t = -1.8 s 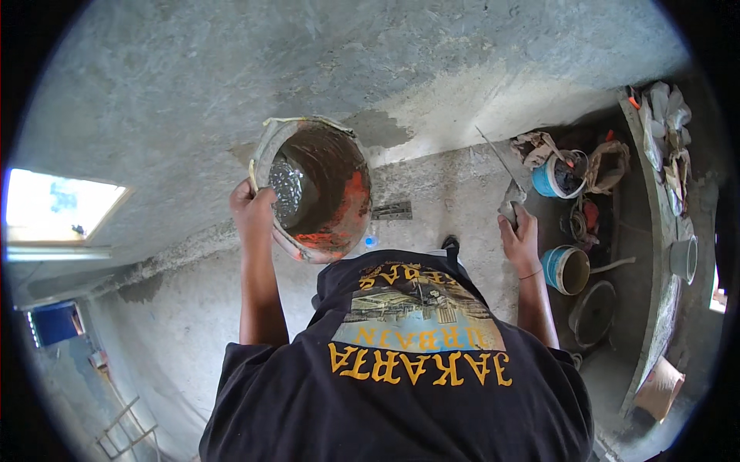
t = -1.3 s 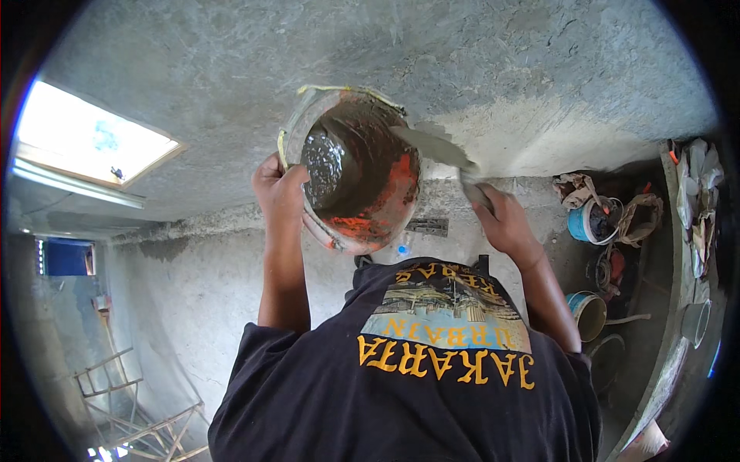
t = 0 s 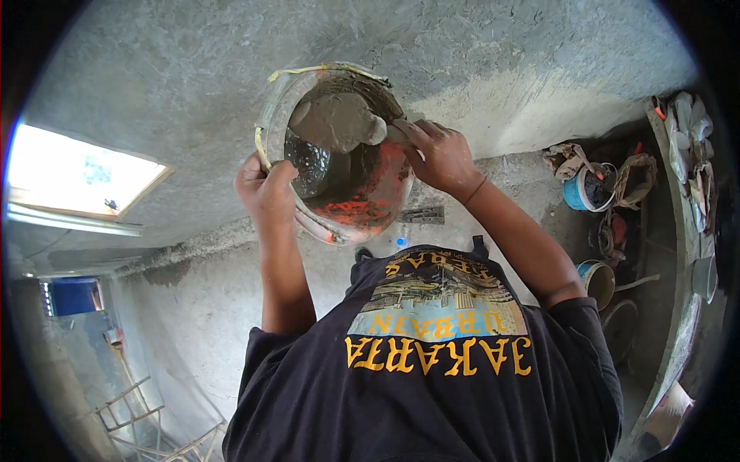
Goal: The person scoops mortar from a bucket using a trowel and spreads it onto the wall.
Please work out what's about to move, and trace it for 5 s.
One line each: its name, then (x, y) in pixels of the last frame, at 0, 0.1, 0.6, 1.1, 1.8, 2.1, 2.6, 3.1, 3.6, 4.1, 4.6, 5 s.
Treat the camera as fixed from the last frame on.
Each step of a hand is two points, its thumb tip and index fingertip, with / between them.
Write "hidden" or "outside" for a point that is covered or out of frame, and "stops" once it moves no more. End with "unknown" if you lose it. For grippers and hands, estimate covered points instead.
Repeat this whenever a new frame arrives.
orange mortar-stained bucket: (336, 154) (337, 157) (345, 171) (370, 206) (399, 215) (399, 211) (400, 212) (404, 211) (404, 209) (405, 210) (403, 208) (396, 194)
pointed masonry trowel: (350, 125) (357, 127) (431, 166) (463, 177) (453, 140) (459, 126) (446, 151) (448, 134) (458, 135) (464, 122) (453, 124) (493, 136)
left hand: (284, 165)/(285, 162) (283, 164)/(285, 162) (302, 179)/(303, 173) (340, 217)/(340, 215) (374, 231)/(373, 227) (375, 226)/(375, 223) (376, 228)/(376, 224) (379, 226)/(380, 223) (379, 224)/(380, 222) (381, 226)/(381, 223) (379, 224)/(380, 222) (370, 208)/(370, 208)
right hand: (409, 149)/(401, 123) (416, 150)/(408, 124) (448, 194)/(458, 180) (471, 196)/(478, 189) (470, 154)/(472, 150) (476, 137)/(485, 139) (464, 160)/(467, 153) (466, 144)/(470, 138) (473, 148)/(476, 145) (479, 135)/(478, 128) (470, 137)/(474, 132) (489, 157)/(496, 166)

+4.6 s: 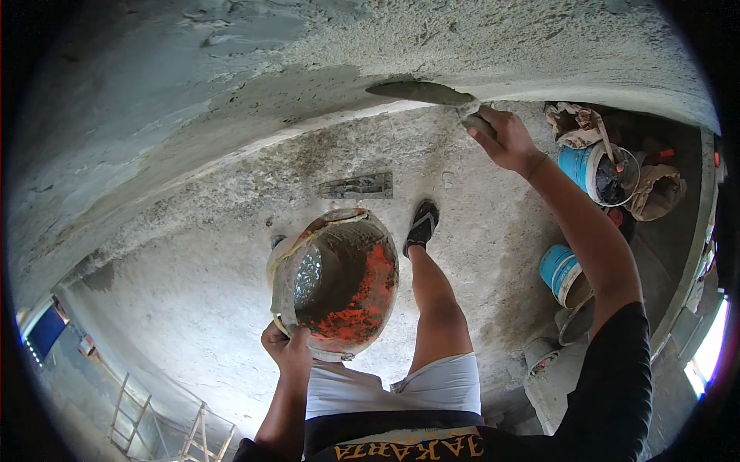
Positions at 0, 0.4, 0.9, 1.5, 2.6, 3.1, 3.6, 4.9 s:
orange mortar-stained bucket: (335, 284) (329, 321) outside hidden hidden (263, 347) (304, 257) (299, 276)
pointed masonry trowel: (434, 95) (558, 207) (632, 414) outside hidden (364, 289) (407, 164) (414, 126)
left hand: (301, 328)/(302, 327) (285, 356)/(286, 362) outside unknown
right hand: (470, 133)/(474, 120) (542, 267)/(541, 266) outside/(560, 434) outside outside (426, 325)/(435, 295) (461, 201)/(465, 171) (464, 181)/(472, 163)

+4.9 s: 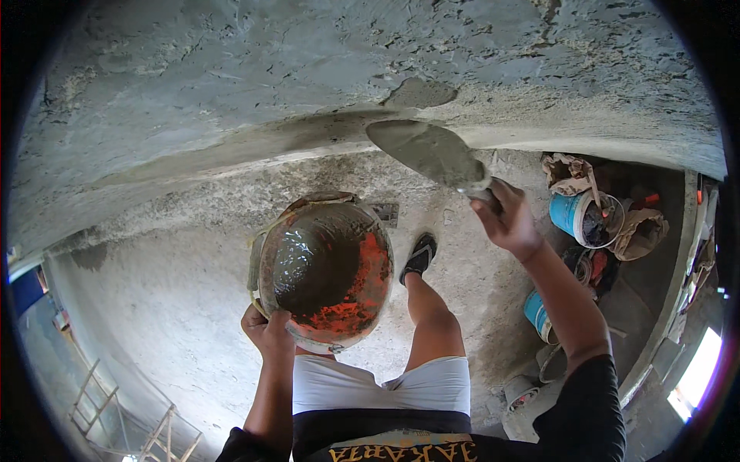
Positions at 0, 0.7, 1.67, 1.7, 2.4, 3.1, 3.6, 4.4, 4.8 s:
orange mortar-stained bucket: (323, 271) (316, 276) (314, 279) (314, 280) (312, 285) (308, 288) (313, 290) (306, 289) (292, 316)
pointed masonry trowel: (439, 157) (492, 141) (459, 142) (450, 147) (510, 116) (481, 141) (412, 131) (451, 115) (567, 217)
left hand: (280, 311)/(281, 307) (275, 316)/(278, 310) (275, 317)/(277, 314) (275, 317)/(277, 315) (274, 323)/(274, 322) (273, 325)/(273, 328) (278, 323)/(277, 323) (272, 324)/(273, 326) (253, 342)/(257, 337)
right hand: (473, 204)/(480, 191) (495, 206)/(491, 182) (481, 198)/(481, 185) (473, 201)/(474, 187) (507, 182)/(511, 172) (454, 188)/(457, 175) (426, 183)/(432, 169) (466, 166)/(470, 158) (551, 290)/(546, 260)

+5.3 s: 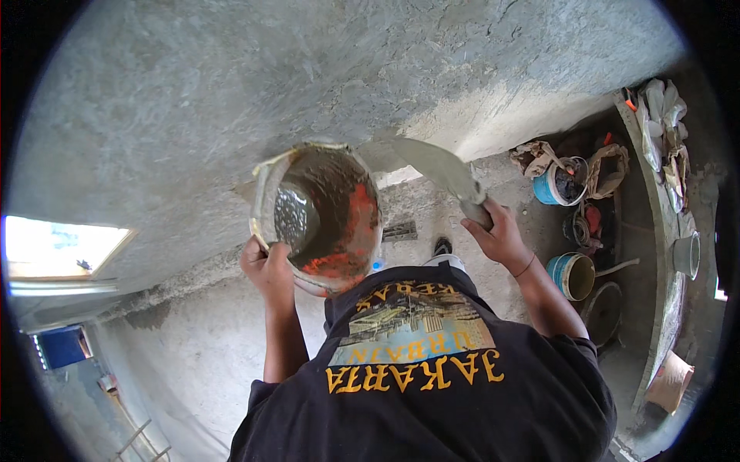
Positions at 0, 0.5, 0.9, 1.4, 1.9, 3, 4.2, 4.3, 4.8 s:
orange mortar-stained bucket: (318, 218) (269, 216) (255, 216) (261, 221) (275, 226) (269, 264) (261, 261) (261, 263) (260, 268)
pointed masonry trowel: (449, 174) (325, 190) (285, 194) (293, 171) (374, 198) (400, 164) (410, 130) (415, 130) (393, 167)
left hand: (277, 245)/(280, 239) (237, 275)/(235, 265) (252, 276)/(249, 266) (231, 268)/(227, 256) (233, 264)/(224, 242) (233, 313)/(226, 300) (224, 309)/(217, 297) (225, 312)/(218, 301) (223, 317)/(216, 305)
right hand: (466, 222)/(472, 204) (384, 216)/(383, 202) (340, 209)/(328, 198) (359, 199)/(350, 173) (407, 221)/(414, 205) (420, 183)/(426, 177) (438, 142)/(450, 149) (442, 147)/(446, 147) (413, 186)/(417, 181)

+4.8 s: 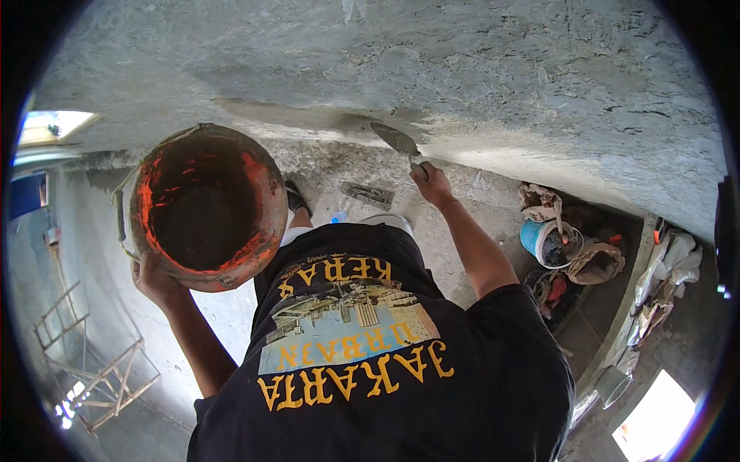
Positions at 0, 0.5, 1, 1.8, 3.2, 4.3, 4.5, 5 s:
orange mortar-stained bucket: (207, 208) (206, 206) (201, 202) (210, 207) (216, 189) (170, 175) (168, 189) (205, 181)
pointed masonry trowel: (401, 143) (416, 130) (441, 132) (430, 134) (398, 134) (207, 131) (189, 134) (285, 121)
left hand: (153, 255)/(150, 238) (154, 254)/(152, 239) (153, 249)/(152, 234) (152, 256)/(151, 242) (168, 223)/(169, 214) (155, 230)/(157, 231) (150, 243)/(151, 242) (161, 230)/(157, 212)
right hand: (412, 175)/(418, 170) (430, 160)/(438, 157) (443, 168)/(451, 163) (437, 164)/(445, 160) (427, 186)/(431, 174) (257, 161)/(247, 140) (253, 158)/(242, 132) (336, 159)/(344, 133)

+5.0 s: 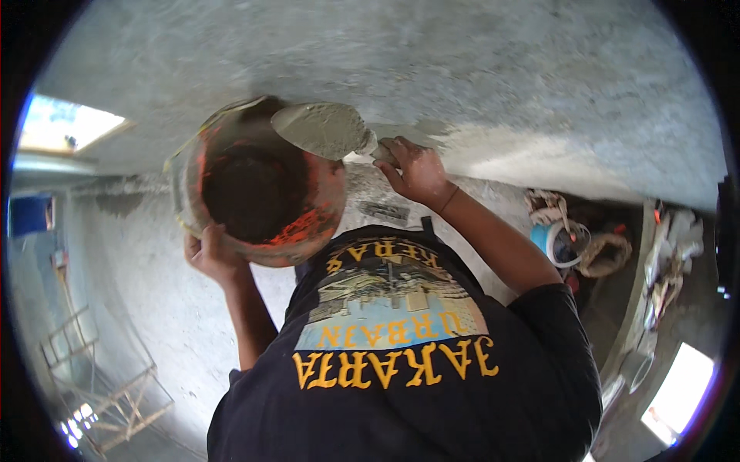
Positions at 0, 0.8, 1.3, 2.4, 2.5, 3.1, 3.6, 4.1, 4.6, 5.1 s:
orange mortar-stained bucket: (259, 182) (254, 225) (246, 239) (235, 228) (234, 227) (230, 219) (222, 225) (229, 223) (229, 224) (232, 214)
pointed masonry trowel: (333, 132) (443, 168) (439, 160) (465, 151) (456, 155) (443, 153) (449, 160) (463, 141) (441, 157) (451, 154)
left hand: (211, 226)/(207, 210) (198, 270)/(194, 259) (192, 286)/(190, 275) (176, 273)/(176, 258) (175, 272)/(175, 255) (173, 259)/(178, 242) (165, 266)/(167, 250) (169, 261)/(172, 244) (170, 262)/(171, 244) (174, 251)/(175, 234)
right hand: (380, 165)/(385, 143) (451, 196)/(458, 188) (450, 186)/(454, 181) (476, 174)/(478, 184) (472, 179)/(474, 178) (460, 175)/(464, 172) (460, 182)/(463, 183) (480, 166)/(485, 172) (456, 176)/(460, 175) (466, 179)/(469, 178)

